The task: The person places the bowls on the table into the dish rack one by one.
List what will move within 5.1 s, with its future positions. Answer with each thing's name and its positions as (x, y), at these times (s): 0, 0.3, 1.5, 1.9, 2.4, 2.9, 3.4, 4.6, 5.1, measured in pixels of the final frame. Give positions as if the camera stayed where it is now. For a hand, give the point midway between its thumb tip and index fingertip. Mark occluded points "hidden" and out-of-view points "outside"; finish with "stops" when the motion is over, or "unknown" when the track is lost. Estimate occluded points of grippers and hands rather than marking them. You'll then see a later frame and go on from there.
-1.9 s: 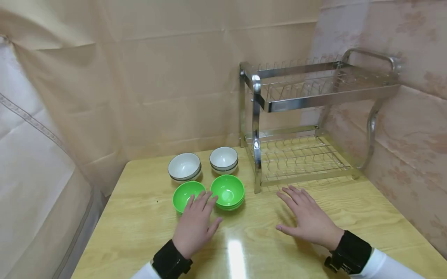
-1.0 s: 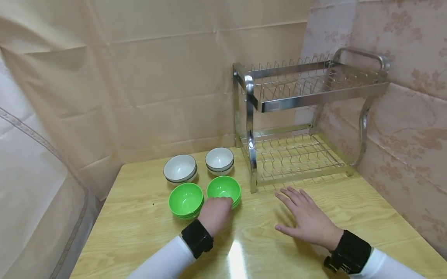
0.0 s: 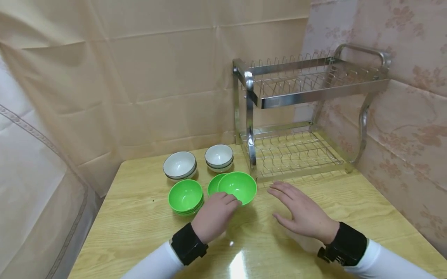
small green plastic bowl: (237, 188) (251, 203) (269, 178) (299, 145) (312, 131) (310, 128) stops
left hand: (238, 207) (248, 222) (261, 217) (277, 229) (295, 231) unknown
right hand: (271, 203) (266, 218) (282, 187) (310, 149) (322, 133) (320, 131) (320, 134) (313, 133) (269, 189)

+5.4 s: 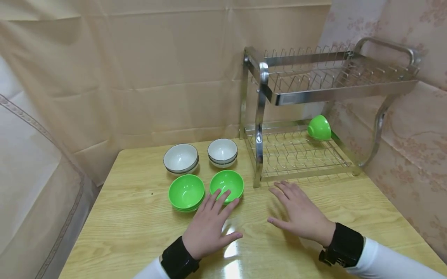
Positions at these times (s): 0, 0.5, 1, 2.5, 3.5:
small green plastic bowl: (226, 186) (226, 186) (227, 186) (241, 184) (289, 172)
left hand: (241, 216) (237, 220) (232, 222) (238, 220) (252, 223)
right hand: (269, 204) (242, 198) (232, 202) (249, 201) (296, 182)

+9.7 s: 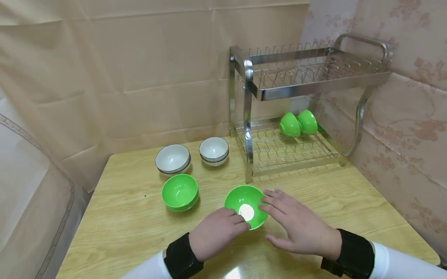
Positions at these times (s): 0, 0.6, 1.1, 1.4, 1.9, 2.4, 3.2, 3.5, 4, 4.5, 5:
small green plastic bowl: (246, 207) (250, 209) (256, 205) (273, 183) (284, 138) (276, 130) (272, 127) stops
left hand: (243, 229) (248, 232) (256, 225) (266, 225) (283, 230) (297, 232) (296, 226) (296, 226) (291, 224) (265, 211) (252, 207)
right hand: (262, 221) (268, 227) (272, 220) (285, 193) (292, 143) (282, 134) (279, 131) (279, 133) (281, 133) (282, 150) (268, 185)

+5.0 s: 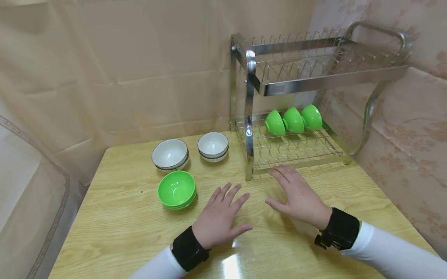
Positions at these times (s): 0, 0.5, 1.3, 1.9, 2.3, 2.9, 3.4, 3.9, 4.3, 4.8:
small white bowl with dark rim: (213, 144) (213, 144) (213, 144) (213, 145) (213, 145) (212, 138) (217, 164) (246, 203) (253, 210) (256, 207)
left hand: (251, 209) (233, 168) (221, 157) (220, 155) (221, 153) (220, 152) (221, 185) (240, 226) (248, 234) (252, 229)
right hand: (269, 185) (271, 197) (278, 201) unknown

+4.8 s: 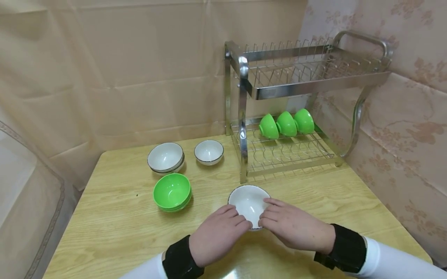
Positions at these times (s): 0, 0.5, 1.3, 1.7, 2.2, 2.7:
small white bowl with dark rim: (249, 207) (266, 175) (257, 133) (254, 128) stops
left hand: (245, 229) (265, 224) (282, 239) (277, 234) (274, 232) (270, 226)
right hand: (264, 226) (272, 189) (260, 134) (255, 130) stops

